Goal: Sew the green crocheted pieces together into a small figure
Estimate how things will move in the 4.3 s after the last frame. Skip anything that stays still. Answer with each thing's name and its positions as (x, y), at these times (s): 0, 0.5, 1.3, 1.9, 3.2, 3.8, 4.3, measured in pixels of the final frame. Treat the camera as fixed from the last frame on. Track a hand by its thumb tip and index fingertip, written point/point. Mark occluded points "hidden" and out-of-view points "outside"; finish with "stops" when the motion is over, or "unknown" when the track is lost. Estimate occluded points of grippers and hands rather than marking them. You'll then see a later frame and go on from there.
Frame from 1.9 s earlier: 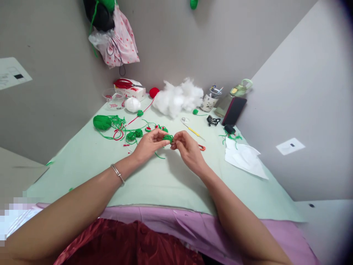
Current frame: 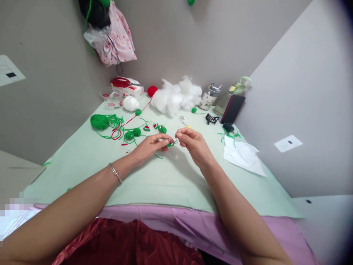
green crocheted ball with yarn tail: (169, 144) (169, 143) (168, 145) (165, 136) (165, 138) (162, 144) (169, 147)
metal sewing needle: (176, 140) (173, 141) (180, 130) (172, 137) (170, 141) hidden hidden
left hand: (171, 141)/(173, 142) (172, 145)/(170, 148) (173, 150)/(173, 144) (168, 140)/(168, 133) (169, 144)/(167, 136) (170, 147)/(169, 144) (174, 154)/(176, 149)
right hand: (177, 135)/(177, 135) (175, 134)/(176, 136) (183, 129)/(182, 132) (178, 138)/(174, 141) (171, 143)/(171, 143) (168, 144)/(167, 147) (174, 134)/(176, 141)

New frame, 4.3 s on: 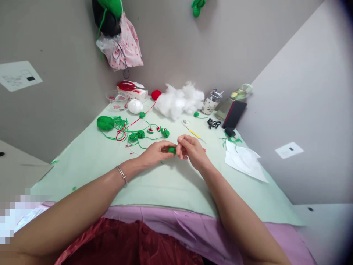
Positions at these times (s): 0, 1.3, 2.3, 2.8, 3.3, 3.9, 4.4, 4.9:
green crocheted ball with yarn tail: (172, 150) (166, 137) (167, 141) (168, 142) (169, 141) (168, 140) (171, 145) (165, 139)
orange thread snips: hidden (188, 143) (178, 139) (178, 142) (184, 134) (183, 142) (186, 143) (188, 144)
left hand: (177, 157)/(179, 152) (167, 133)/(172, 132) (170, 144)/(173, 130) (172, 145)/(175, 131) (172, 144)/(174, 130) (169, 134)/(168, 138) (174, 139)/(174, 141) (168, 134)/(169, 133)
right hand: (178, 137)/(180, 144) (189, 134)/(190, 136) (178, 140)/(175, 142) (176, 142)/(174, 146) (184, 133)/(179, 138) (179, 140)/(174, 135) (179, 140)/(180, 142) (193, 131)/(192, 131)

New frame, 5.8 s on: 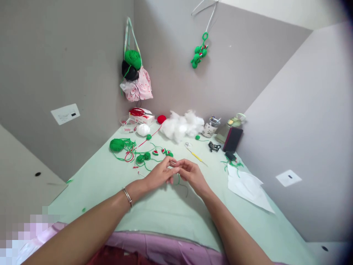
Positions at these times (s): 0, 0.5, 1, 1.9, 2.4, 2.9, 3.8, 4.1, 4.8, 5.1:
green crocheted ball with yarn tail: (155, 158) (156, 165) (157, 173) hidden hidden hidden hidden hidden hidden hidden
left hand: (180, 169)/(178, 165) (175, 163)/(177, 172) (169, 154)/(173, 153) (176, 164)/(181, 158) (176, 167)/(182, 158) (175, 168)/(182, 158) (173, 169)/(180, 159) (173, 169)/(180, 160) stops
right hand: (174, 168)/(175, 168) (176, 166)/(178, 166) (176, 175)/(171, 177) (180, 166)/(175, 169) (180, 166)/(175, 168) (180, 167)/(174, 169) (180, 167)/(176, 172) (180, 167)/(175, 173) (179, 167)/(178, 173) (178, 168)/(179, 173)

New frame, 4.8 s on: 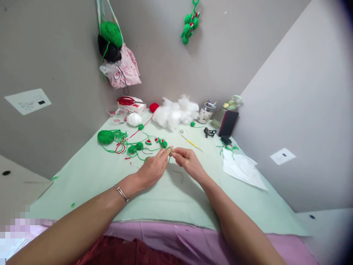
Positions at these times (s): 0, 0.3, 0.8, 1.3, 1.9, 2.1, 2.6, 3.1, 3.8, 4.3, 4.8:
left hand: (167, 158)/(174, 149) (165, 159)/(173, 150) (167, 158)/(175, 158) (169, 152)/(175, 152) (167, 154)/(173, 146) (168, 153)/(172, 154) (168, 148)/(168, 164) (168, 146)/(173, 149) (168, 153)/(175, 144) (168, 154)/(175, 144) (168, 155)/(177, 147)
right hand: (172, 154)/(172, 160) (172, 155)/(173, 161) (170, 155)/(172, 162) (175, 150)/(171, 152) (173, 153)/(174, 160) (175, 153)/(176, 158) (171, 154)/(173, 161) (170, 155)/(167, 160) (173, 154)/(170, 158) stops

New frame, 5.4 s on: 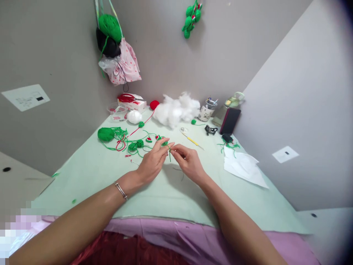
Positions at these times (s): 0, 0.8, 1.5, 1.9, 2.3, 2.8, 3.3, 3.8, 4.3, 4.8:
green crocheted ball with yarn tail: hidden hidden hidden hidden (150, 160) (150, 160) hidden hidden hidden (199, 177)
metal sewing needle: (170, 148) (172, 147) (169, 148) (169, 148) (173, 145) (173, 148) (192, 136) (175, 148) (194, 138) (197, 138)
left hand: (167, 152)/(176, 145) (164, 152)/(175, 145) (169, 148)/(168, 149) (169, 147)/(167, 150) (161, 144)/(158, 145) (163, 145)/(161, 146) (170, 151)/(168, 158) (174, 155)/(176, 159) (177, 166)/(180, 162) (176, 162)/(179, 163)
right hand: (173, 151)/(170, 154) (173, 150)/(172, 155) (172, 152)/(171, 155) (173, 152)/(171, 155) (176, 149)/(174, 149) (175, 148)/(176, 152) (194, 135)/(194, 138) (176, 148)/(176, 152) (196, 135)/(197, 140) (198, 137)/(197, 133)

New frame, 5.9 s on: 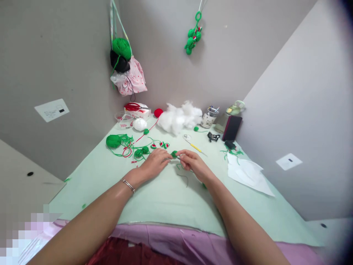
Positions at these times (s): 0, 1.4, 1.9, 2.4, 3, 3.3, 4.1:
metal sewing needle: (177, 157) (180, 155) (170, 182) (166, 173) (163, 181) (162, 183) (162, 178)
green crocheted ball: (174, 154) (183, 148) stops
green crocheted ball: (145, 150) (148, 148) (179, 151) stops
green crocheted ball: (138, 153) (143, 151) (173, 157) (170, 150) stops
left hand: (169, 160)/(174, 161) (149, 156)/(151, 147) (140, 150)/(136, 153) (169, 144)/(168, 146) (180, 135)/(179, 128) (145, 119)/(148, 122) (153, 134)/(155, 134)
right hand: (180, 157)/(176, 156) (182, 152)/(182, 156) (173, 185)/(174, 186) (172, 175)/(170, 177) (171, 184)/(170, 187) (171, 184)/(169, 188) (169, 179)/(169, 184)

